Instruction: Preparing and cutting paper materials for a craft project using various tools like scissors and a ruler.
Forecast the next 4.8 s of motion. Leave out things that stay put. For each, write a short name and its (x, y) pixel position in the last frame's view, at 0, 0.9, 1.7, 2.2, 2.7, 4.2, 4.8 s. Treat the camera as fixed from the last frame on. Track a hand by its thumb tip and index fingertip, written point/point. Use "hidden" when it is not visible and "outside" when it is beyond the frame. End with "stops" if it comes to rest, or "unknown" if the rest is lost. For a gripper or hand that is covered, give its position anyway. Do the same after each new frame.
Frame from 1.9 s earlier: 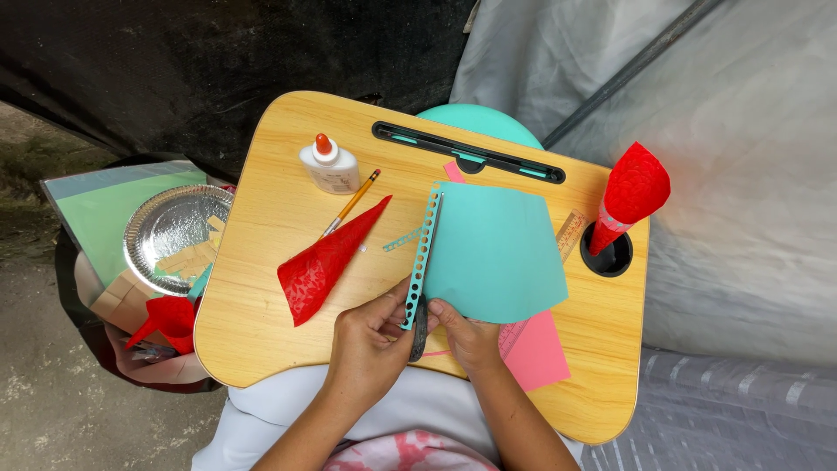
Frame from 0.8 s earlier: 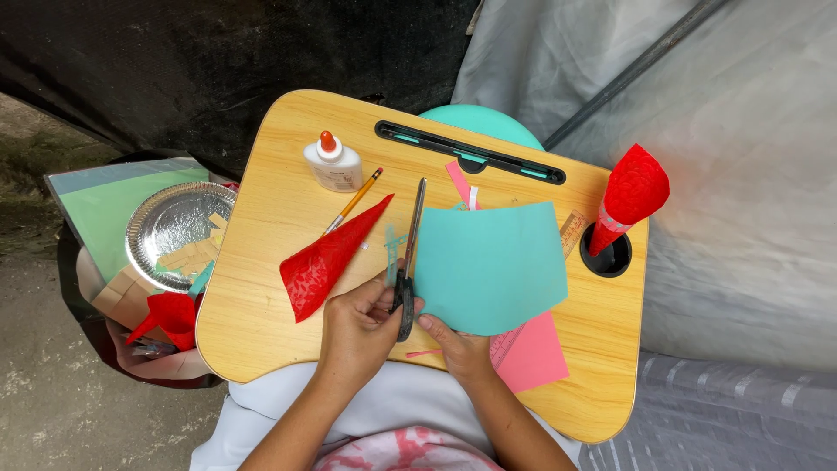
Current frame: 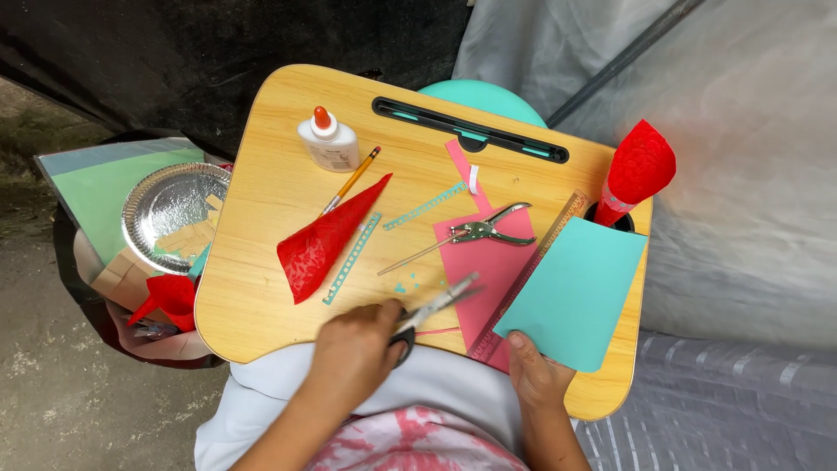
teal paper sheet: (575, 294) (576, 319) (578, 314) (571, 313) (582, 313) (571, 305) (571, 305)
black-handled scissors: (416, 319) (443, 333) stops
metal hole punch: (487, 228) (487, 228) (487, 228) (495, 225) (428, 153) (395, 188) (398, 186)
small white paper strip: (473, 179) (473, 179) (473, 179) (473, 179) (473, 179) (448, 162) (501, 129)
left hand: (399, 347)/(392, 318) (443, 334)/(426, 288) (432, 283)/(432, 252) (483, 232)/(491, 218) (428, 164)/(421, 152) (396, 203)/(381, 181) (401, 202)/(387, 180)
right hand: (513, 335)/(564, 297) (505, 315)/(508, 309) (507, 367)/(498, 359) (547, 312)/(581, 247) (513, 289)/(529, 242) (457, 175)/(457, 174) (511, 145)/(507, 142)

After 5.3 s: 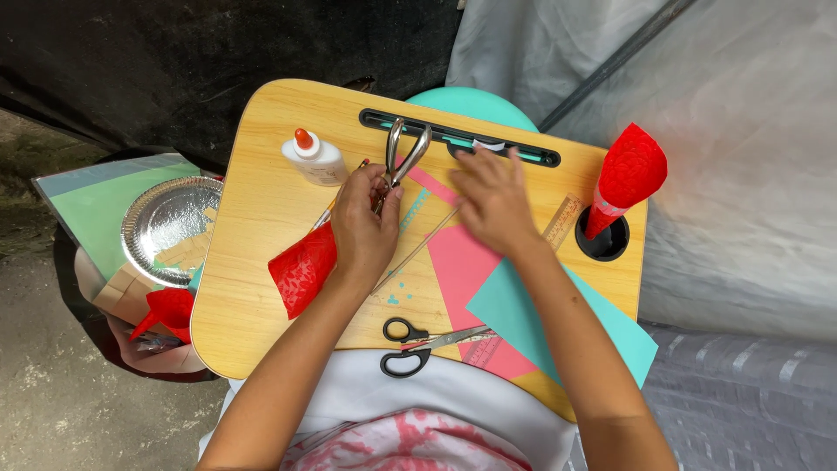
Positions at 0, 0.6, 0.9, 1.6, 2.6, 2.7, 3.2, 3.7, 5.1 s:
teal paper sheet: (549, 323) (549, 323) (559, 326) (566, 336) (571, 327) (566, 316) (541, 268) (455, 264) (497, 288)
black-handled scissors: (430, 343) (430, 343) (430, 343) (430, 343) (459, 338) (460, 330) (426, 304) (240, 197) (252, 228)
pink paper sheet: (466, 285) (466, 285) (466, 285) (487, 277) (546, 299) stops
left hand: (397, 187)/(384, 170) (398, 185)/(396, 178) (403, 196)/(401, 181) (474, 328)/(461, 265) (459, 334)/(438, 321) (457, 327)/(436, 326) (426, 319)/(411, 319) (244, 216)/(229, 198) (418, 319)/(415, 256)
right hand: (458, 200)/(450, 177) (498, 241)/(506, 195) (518, 334)/(546, 261) (557, 342)/(597, 279) (636, 374)/(634, 359) (627, 368)/(631, 353) (565, 327)/(573, 314) (478, 323)/(488, 288) (538, 342)/(539, 312)

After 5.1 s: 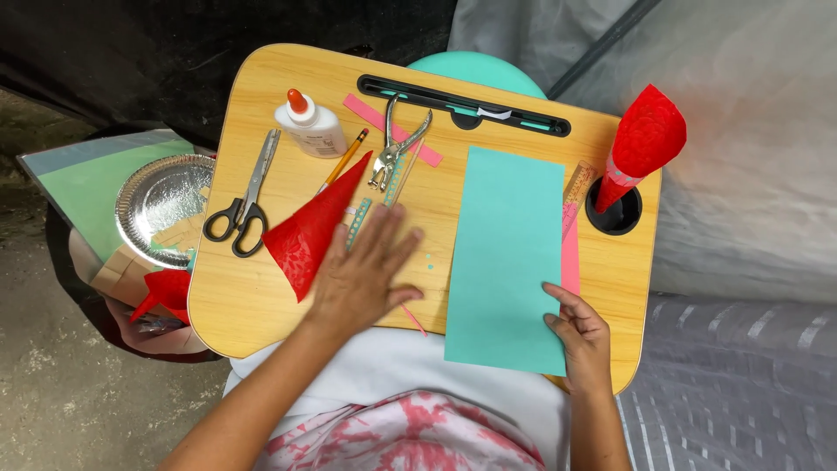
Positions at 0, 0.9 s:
teal paper sheet: (507, 259) (492, 248)
left hand: (423, 295)/(419, 229) (422, 305)/(419, 248)
right hand: (547, 316)/(548, 286) (527, 310)/(530, 278)

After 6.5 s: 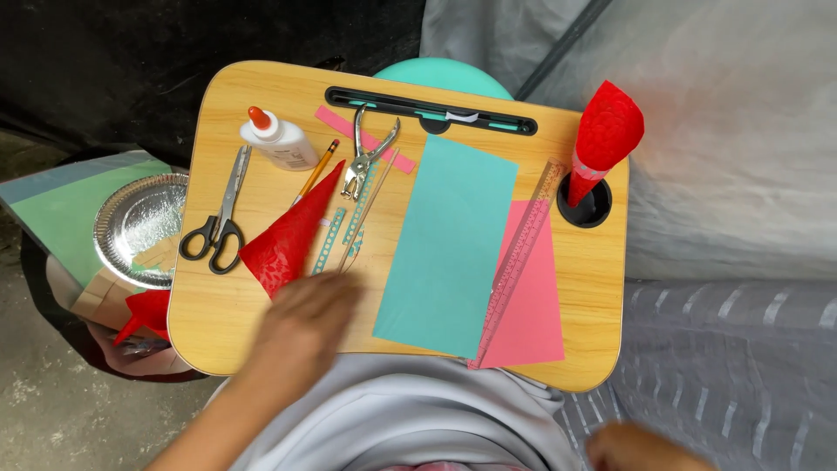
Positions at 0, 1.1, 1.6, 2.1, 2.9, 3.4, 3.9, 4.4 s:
clear plastic ruler: (515, 264) (515, 264) (510, 259) (516, 252) (553, 267) (549, 265) (543, 264) (523, 257)
yellow pencil: (314, 174) (314, 174) (314, 174) (314, 174) (296, 189) (245, 195) (338, 223) (419, 298)
left hand: (343, 316)/(354, 297) (483, 344)/(492, 277) (488, 343)/(493, 278) (320, 217)/(321, 215) (276, 216)/(271, 213) (219, 227)/(203, 220) (384, 238)/(398, 243) (440, 300)/(441, 267)

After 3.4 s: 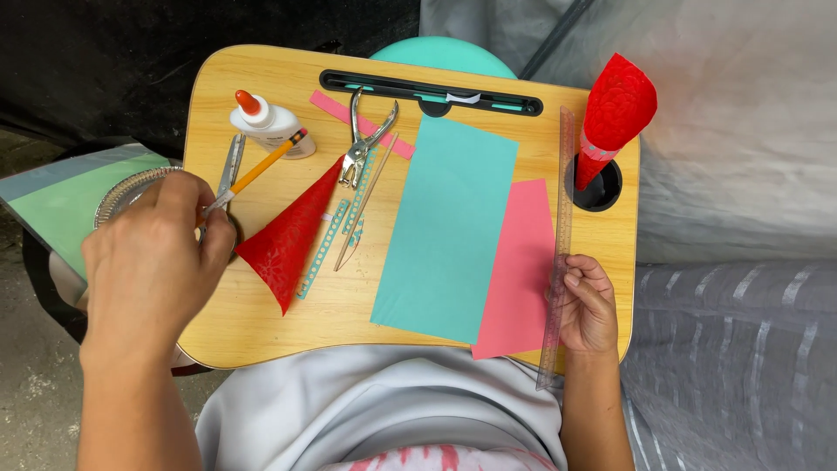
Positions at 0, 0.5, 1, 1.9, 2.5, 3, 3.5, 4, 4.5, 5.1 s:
teal paper sheet: (446, 229) (446, 229) (457, 229) (460, 219) (450, 233) (477, 210) (590, 210) (552, 206) (547, 188) (491, 160)
clear plastic ruler: (560, 249) (553, 248) (532, 241) (528, 220) (394, 182) (365, 179) (324, 150) (464, 151) (451, 152) (393, 140)
yellow pencil: (242, 182) (339, 209) (425, 286) (445, 283) (378, 264) (357, 265) (324, 277) (408, 244) (396, 238) (371, 244)
left hand: (217, 215)/(200, 209) (387, 223)/(401, 229) (446, 287)/(447, 253) (481, 287)/(460, 221) (395, 252)/(372, 207) (374, 252)/(345, 207) (362, 249)/(313, 209) (444, 242)/(415, 185) (433, 231)/(406, 180) (404, 228)/(376, 181)
right hand: (566, 278)/(570, 261) (559, 277)/(563, 262) (534, 270)/(540, 255) (501, 273)/(529, 233) (485, 179)/(496, 129) (527, 162)/(531, 148) (729, 120)/(723, 185) (598, 137)/(597, 142) (598, 87)/(574, 40) (586, 123)/(572, 87)

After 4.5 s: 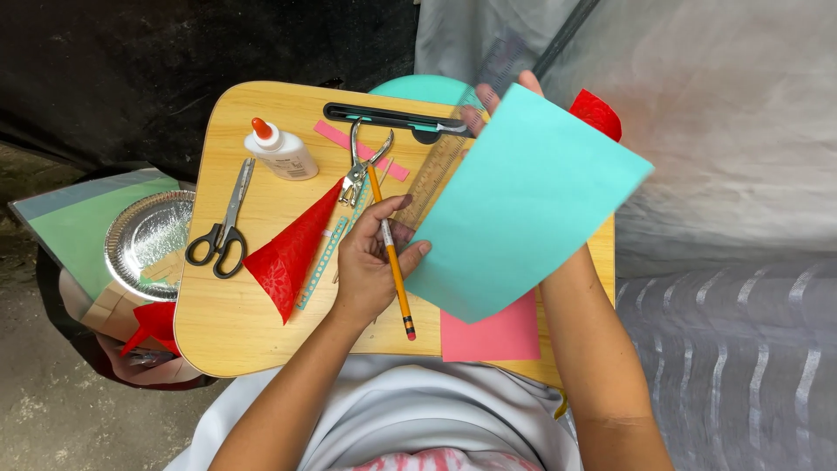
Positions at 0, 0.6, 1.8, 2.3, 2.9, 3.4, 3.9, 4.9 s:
teal paper sheet: (523, 203) (476, 181) (447, 248) (426, 232) (427, 238) (427, 239) (427, 239) (474, 256)
clear plastic ruler: (438, 170) (386, 160) (434, 225) (438, 206) (462, 227) (374, 174) (393, 181) (421, 221)
yellow pencil: (391, 251) (368, 256) (410, 278) (413, 259) (434, 273) (339, 249) (356, 238) (388, 276)
pink paper sheet: (492, 332) (492, 332) (491, 286) (512, 283) (513, 295) stops
left hand: (425, 244)/(401, 198) (398, 240)/(374, 198) (422, 284)/(408, 236) (428, 265)/(415, 214) (447, 279)/(435, 230) (364, 238)/(376, 200) (375, 231)/(393, 201) (427, 287)/(455, 228)
right hand: (564, 118)/(542, 79) (562, 150)/(549, 119) (498, 239)/(536, 195) (477, 265)/(493, 214) (481, 293)/(503, 244) (516, 283)/(482, 254) (520, 282)/(481, 257) (494, 285)/(496, 259)

